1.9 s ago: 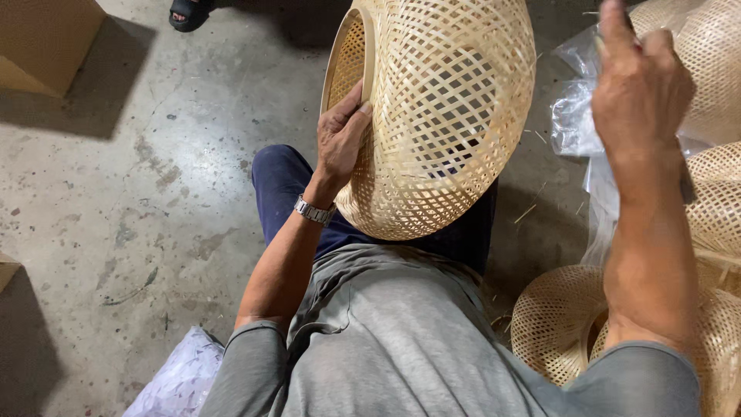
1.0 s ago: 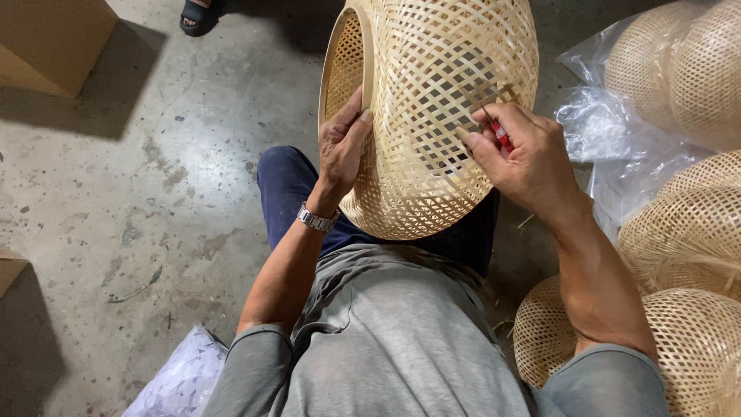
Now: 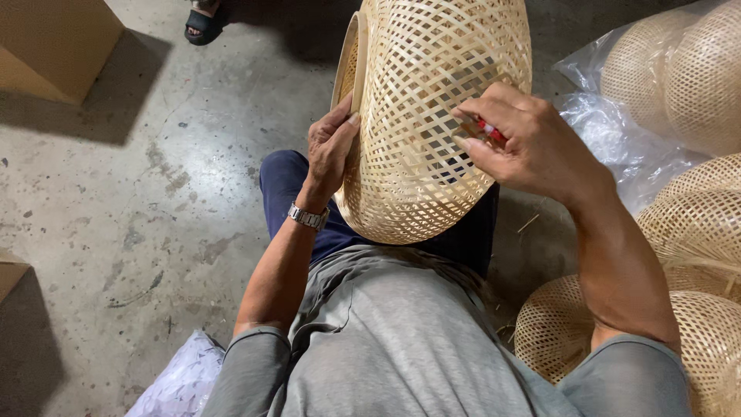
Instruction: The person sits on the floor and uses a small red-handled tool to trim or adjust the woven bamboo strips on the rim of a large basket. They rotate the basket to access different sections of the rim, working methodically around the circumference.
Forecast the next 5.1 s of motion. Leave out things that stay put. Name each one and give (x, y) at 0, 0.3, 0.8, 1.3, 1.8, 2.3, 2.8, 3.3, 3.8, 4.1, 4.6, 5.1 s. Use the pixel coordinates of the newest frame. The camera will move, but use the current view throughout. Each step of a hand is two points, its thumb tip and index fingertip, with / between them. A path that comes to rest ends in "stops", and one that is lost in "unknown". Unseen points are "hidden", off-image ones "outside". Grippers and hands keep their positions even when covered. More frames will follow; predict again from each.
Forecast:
woven bamboo basket: (433, 114) (429, 111) (430, 111) (418, 104) (408, 108) (414, 108) (414, 115) (410, 113) (401, 107) (404, 108) (404, 108) (398, 109)
small red-handled knife: (491, 132) (490, 128) (486, 135) (533, 120) (519, 141) (487, 144) (484, 148) (482, 127) (486, 127) (496, 128) (528, 131) (552, 134)
left hand: (354, 117)/(358, 89) (354, 120)/(357, 90) (353, 121)/(356, 90) (336, 104)/(342, 77) (325, 103)/(333, 80) (332, 120)/(336, 93) (334, 131)/(334, 102) (333, 131)/(332, 103) (336, 128)/(331, 101) (331, 129)/(327, 101) (334, 131)/(331, 102) (316, 110)/(322, 84)
right hand: (464, 143)/(461, 111) (452, 137)/(457, 111) (447, 140)/(449, 116) (497, 113)/(500, 106) (482, 131)/(488, 118) (436, 148)/(458, 126) (427, 155)/(454, 133) (483, 137)/(487, 108) (470, 132)/(489, 80) (491, 126)/(507, 77) (475, 125)/(475, 97) (536, 123)/(544, 127)

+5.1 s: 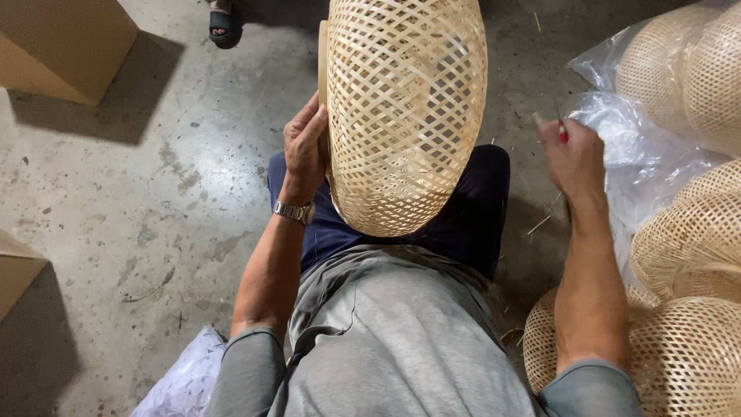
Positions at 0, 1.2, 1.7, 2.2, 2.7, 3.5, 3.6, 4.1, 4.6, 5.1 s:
woven bamboo basket: (404, 109) (404, 119) (402, 117) (409, 118) (412, 121) (415, 117) (415, 116) (420, 117) (407, 110) (403, 116)
small red-handled knife: (563, 133) (509, 142) (503, 102) (495, 104) (509, 124) (500, 128) (500, 127) (503, 134) (536, 131) (493, 147)
left hand: (322, 110)/(328, 84) (314, 120)/(343, 120) (313, 125)/(341, 124) (315, 126)/(345, 127) (316, 126)/(344, 126) (319, 128)/(345, 129) (319, 128)/(345, 128) (322, 127)/(349, 129) (309, 109)/(338, 110) (310, 98)/(337, 99)
right hand: (547, 122)/(555, 126) (483, 129)/(480, 126) (464, 87)/(470, 65) (465, 89)/(470, 70) (461, 113)/(462, 94) (445, 129)/(457, 108) (446, 129)/(457, 109) (458, 112)/(463, 98) (503, 115)/(506, 106) (469, 137)/(461, 144)

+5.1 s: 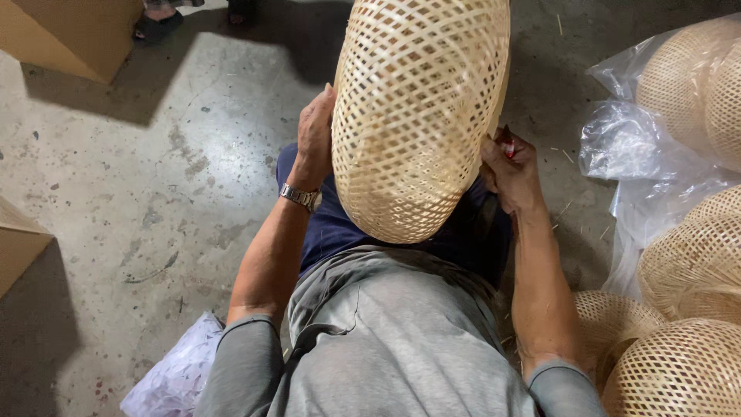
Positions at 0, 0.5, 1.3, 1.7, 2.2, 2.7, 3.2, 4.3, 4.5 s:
woven bamboo basket: (419, 114) (433, 120) (451, 128) (450, 127) (449, 126) (424, 115) (440, 118) (452, 130) (452, 131)
small red-handled knife: (509, 151) (556, 147) (530, 104) (511, 127) (492, 124) (532, 153) (569, 150) (503, 140) (499, 140)
left hand: (325, 90)/(351, 93) (345, 106)/(365, 94) (363, 115)/(379, 99) (366, 115)/(381, 101) (367, 114)/(381, 101) (334, 84)/(356, 74) (353, 85)/(371, 75) (376, 94)/(392, 84) (374, 95)/(391, 84)
right hand: (486, 140)/(477, 146) (520, 126)/(529, 146) (482, 144)/(490, 105) (466, 159)/(470, 123) (456, 158)/(452, 114) (512, 145)/(503, 136) (524, 133)/(527, 124) (497, 154)/(492, 129) (496, 152)/(486, 125)

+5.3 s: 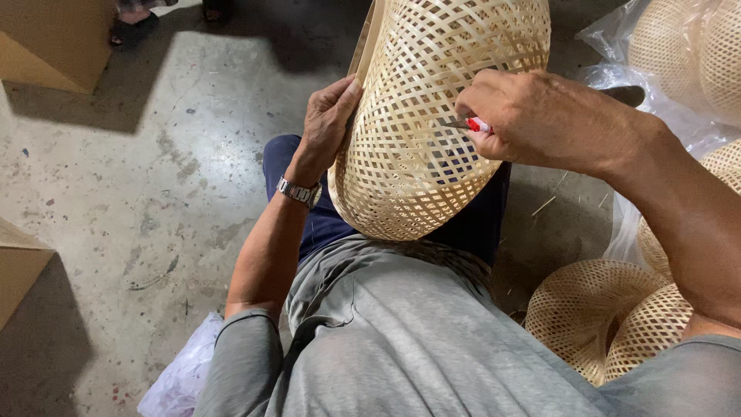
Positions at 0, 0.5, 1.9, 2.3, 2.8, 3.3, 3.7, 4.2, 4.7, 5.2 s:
woven bamboo basket: (438, 111) (436, 108) (423, 99) (422, 103) (423, 102) (426, 102) (421, 101) (402, 99) (405, 104) (408, 100)
small red-handled knife: (478, 126) (473, 126) (516, 106) (520, 103) (556, 100) (495, 84) (524, 79) (487, 135) (493, 122) (505, 95)
left hand: (354, 85)/(371, 74) (354, 84)/(370, 73) (326, 93)/(350, 92) (327, 93)/(350, 99) (330, 92)/(351, 93) (336, 97)/(356, 104) (330, 94)/(351, 96) (305, 47)/(333, 57) (311, 79)/(338, 76) (315, 72)/(337, 66)
right hand: (485, 131)/(474, 110) (486, 132)/(478, 110) (493, 96)/(490, 106) (503, 93)/(493, 105) (510, 93)/(520, 78) (451, 110)/(451, 76) (467, 89)/(473, 56) (471, 132)/(458, 137) (471, 124)/(468, 125) (487, 90)/(480, 102)

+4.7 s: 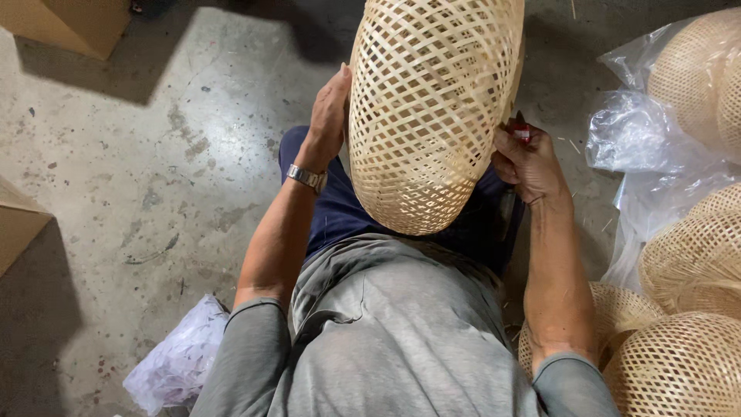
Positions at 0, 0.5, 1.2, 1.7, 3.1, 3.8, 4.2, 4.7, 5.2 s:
woven bamboo basket: (433, 107) (438, 103) (453, 107) (449, 111) (452, 112) (456, 116) (459, 117) (453, 112) (437, 106)
small red-handled knife: (521, 134) (538, 108) (547, 114) (537, 134) (585, 124) (537, 113) (509, 122) (548, 117) (530, 138)
left hand: (342, 70)/(369, 70) (348, 63)/(370, 60) (366, 93)/(386, 99) (360, 68)/(383, 78) (369, 79)/(382, 61) (375, 82)/(390, 65) (378, 85)/(390, 68) (371, 81)/(385, 65) (347, 51)/(369, 42)
right hand: (499, 134)/(495, 135) (521, 101)/(511, 113) (536, 99)/(522, 106) (550, 97)/(522, 113) (539, 113)/(549, 97) (501, 127)/(499, 97) (500, 134)/(501, 106) (513, 115)/(518, 87) (509, 134)/(496, 123)

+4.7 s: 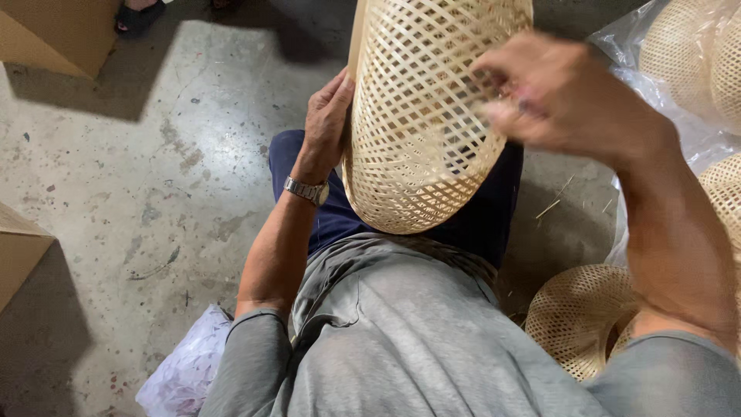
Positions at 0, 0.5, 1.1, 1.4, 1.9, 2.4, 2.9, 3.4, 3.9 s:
woven bamboo basket: (435, 107) (417, 102) (426, 105) (423, 103) (421, 104) (400, 97) (416, 103) (419, 107) (408, 104)
small red-handled knife: (527, 105) (513, 127) (510, 113) (495, 99) (484, 105) (500, 121) (503, 115) (520, 93) (493, 126)
left hand: (349, 81)/(363, 64) (323, 53)/(344, 42) (333, 66)/(354, 63) (332, 70)/(351, 64) (328, 72)/(350, 67) (310, 60)/(332, 60) (320, 97)/(348, 100) (331, 86)/(349, 74) (320, 61)/(343, 60)
right hand: (491, 106)/(494, 77) (491, 124)/(478, 114) (466, 97)/(472, 94) (457, 96)/(470, 83) (447, 100)/(460, 93) (475, 117)/(466, 116) (473, 114)/(475, 114) (490, 87)/(487, 94) (474, 123)/(465, 126)

